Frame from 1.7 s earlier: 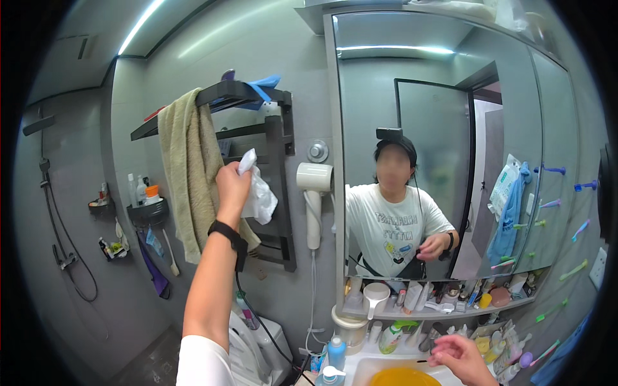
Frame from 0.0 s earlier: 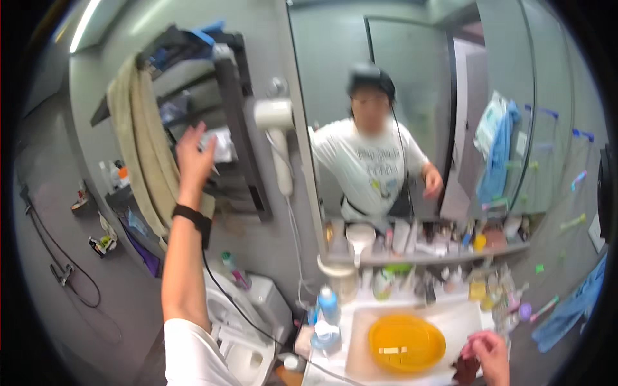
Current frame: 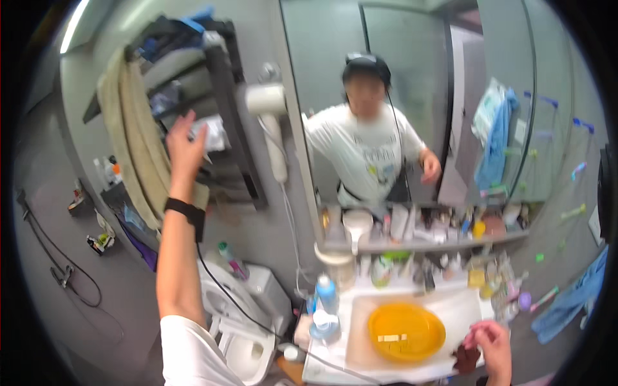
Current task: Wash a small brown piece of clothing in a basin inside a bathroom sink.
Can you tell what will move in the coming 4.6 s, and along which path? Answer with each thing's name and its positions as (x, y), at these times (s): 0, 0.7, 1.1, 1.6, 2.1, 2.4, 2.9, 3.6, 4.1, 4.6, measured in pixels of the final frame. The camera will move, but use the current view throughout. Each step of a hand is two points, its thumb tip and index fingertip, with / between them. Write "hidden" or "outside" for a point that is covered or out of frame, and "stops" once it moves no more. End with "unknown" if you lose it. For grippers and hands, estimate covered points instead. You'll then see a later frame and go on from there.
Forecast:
small white wipe: hidden (314, 368) (320, 366) (370, 349) (427, 320) (420, 291) (393, 322) (378, 332) (373, 341) (362, 348)
left hand: (208, 127)/(197, 113) (299, 357)/(298, 352) (325, 371)/(319, 366) (343, 363)/(342, 356) (326, 340)/(329, 330) (400, 340)/(408, 306) (384, 340)/(386, 329) (354, 338)/(355, 324) (339, 338)/(308, 314) (327, 337)/(307, 326)
right hand: (478, 332)/(474, 331) (470, 329)/(465, 330) (423, 345)/(420, 341) (405, 335)/(403, 334) (441, 297)/(444, 302) (428, 305)/(427, 308) (404, 315)/(397, 314) (392, 330)/(390, 319) (382, 329)/(377, 326) (365, 337)/(361, 335)

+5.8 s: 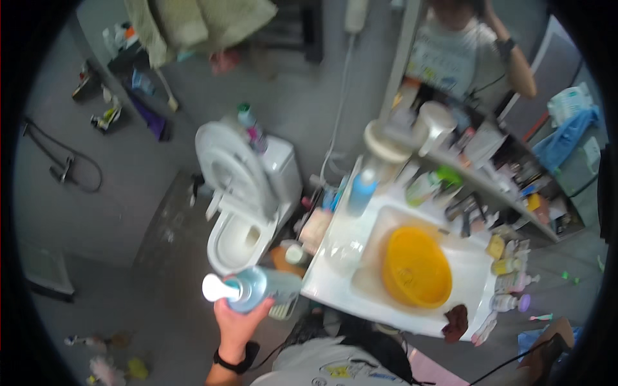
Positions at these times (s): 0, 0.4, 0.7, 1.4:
light blue pump bottle: (256, 288) (291, 284) (305, 273) (320, 276)
left hand: (274, 302)/(246, 280) (298, 290)/(275, 275) (317, 285)/(297, 264) (330, 289)/(307, 262)
right hand: (522, 355)/(508, 347) outside unknown

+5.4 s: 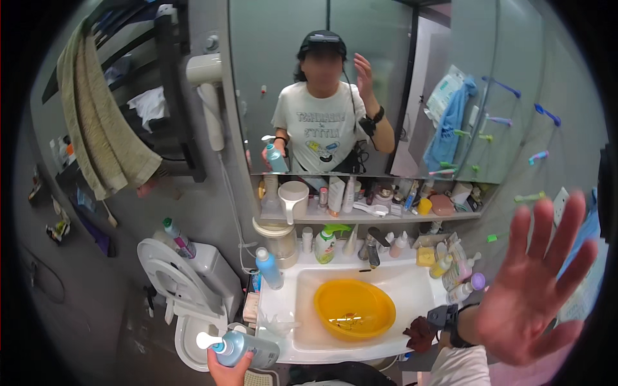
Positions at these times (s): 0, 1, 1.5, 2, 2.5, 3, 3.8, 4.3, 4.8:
small white wipe: (280, 324) (280, 324) (299, 341) (301, 340) (303, 339) (305, 337) (287, 298) (257, 316) hidden
light blue pump bottle: (243, 350) (230, 356) (215, 375) (214, 370) (221, 356) (239, 343) (265, 340) (253, 337) (260, 339)
left hand: (250, 356)/(227, 342) (239, 362)/(217, 354) (224, 379)/(201, 373) (225, 374)/(201, 367) (230, 361)/(207, 352) (253, 347)/(232, 338) (279, 346)/(255, 330) (271, 340)/(251, 328) (277, 340)/(254, 330)

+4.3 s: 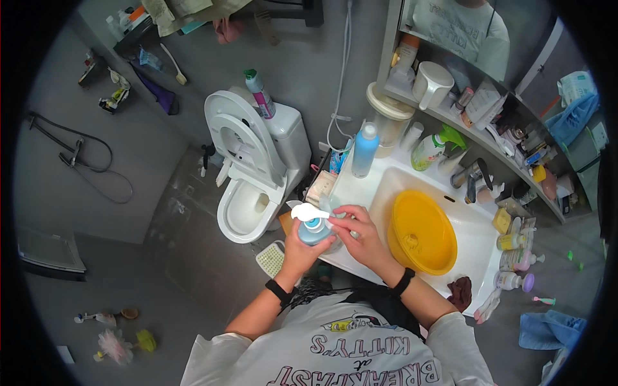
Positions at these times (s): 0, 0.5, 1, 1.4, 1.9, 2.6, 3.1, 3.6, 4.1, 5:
small white wipe: (330, 206) hidden hidden hidden (404, 214) (397, 234) (433, 216) hidden hidden hidden
light blue pump bottle: (314, 228) (320, 232) (330, 235) (337, 241) (330, 232) (330, 238) (330, 230) (343, 229) (336, 237) (331, 234)
left hand: (333, 238)/(315, 217) (339, 241)/(318, 219) (347, 245)/(328, 221) (353, 249)/(334, 227) (346, 241)/(323, 223) (348, 249)/(324, 232) (348, 243)/(324, 220) (357, 241)/(335, 215) (351, 249)/(332, 223) (349, 241)/(327, 220)
right hand: (337, 228)/(332, 219) (339, 235)/(338, 229) (336, 217)/(334, 214) (351, 236)/(345, 226) (415, 197)/(409, 198) (397, 243)/(392, 237) (433, 204)/(430, 203) (446, 206)/(442, 211) (353, 232)/(348, 216) (338, 209)/(331, 198)

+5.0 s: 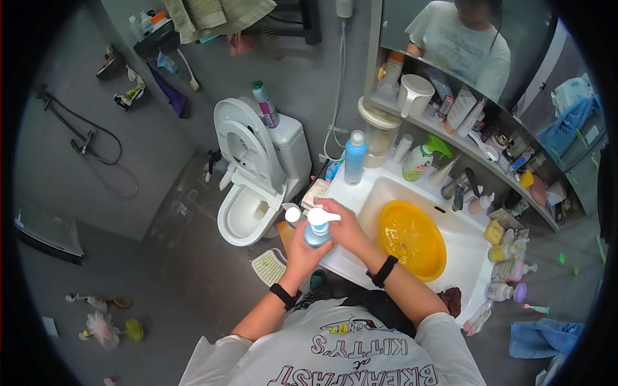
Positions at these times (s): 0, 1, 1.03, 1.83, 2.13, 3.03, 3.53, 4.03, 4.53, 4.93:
small white wipe: hidden hidden hidden (342, 229) hidden hidden hidden (402, 217) (398, 216) (395, 215)
light blue pump bottle: (318, 233) (337, 223) (338, 223) (325, 244) (322, 220) (315, 216) (328, 226) (353, 212) (394, 199) (409, 205)
left hand: (334, 239)/(315, 219) (343, 219)/(333, 205) (344, 218)/(334, 203) (317, 210)/(304, 216) (308, 197)/(297, 200) (305, 190)/(296, 197) (304, 186)/(310, 203) (321, 168)/(333, 192) (368, 158)/(375, 178) (381, 162)/(389, 183)
right hand: (325, 209)/(319, 199) (353, 230)/(353, 215) (353, 224)/(354, 210) (341, 234)/(344, 229) (334, 226)/(335, 209) (326, 223)/(325, 205) (416, 233)/(418, 232) (405, 217)/(401, 213) (403, 206)/(407, 205) (409, 206)/(412, 206)

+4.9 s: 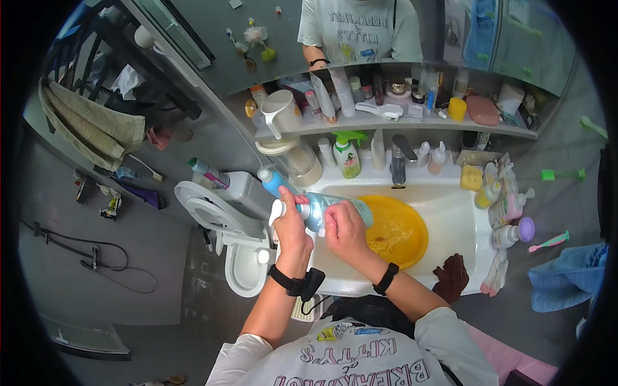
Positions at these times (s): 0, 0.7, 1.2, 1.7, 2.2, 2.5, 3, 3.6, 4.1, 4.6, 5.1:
small white wipe: (323, 226) hidden hidden (370, 232) (342, 233) hidden hidden hidden hidden hidden hidden
light blue pump bottle: (330, 211) (340, 208) (335, 216) (322, 216) (327, 212) (335, 221) (344, 220) (342, 224) (328, 224) (342, 213) (343, 218)
left hand: (281, 188)/(299, 202) (289, 185)/(306, 201) (279, 189)/(294, 205) (267, 200)/(283, 212) (287, 193)/(305, 204) (294, 200)/(310, 213) (291, 195)/(309, 205) (300, 197)/(314, 212) (270, 201)/(286, 217) (299, 188)/(311, 205) (295, 178)/(303, 198)
right hand: (334, 211)/(337, 209) (329, 207)/(329, 197) (359, 201)/(356, 199) (368, 226)/(366, 223) (338, 203)/(334, 188) (336, 203)/(331, 192) (332, 211)/(329, 193) (335, 194)/(331, 192) (375, 241)/(375, 242) (350, 198)/(348, 190) (352, 203)/(348, 210)

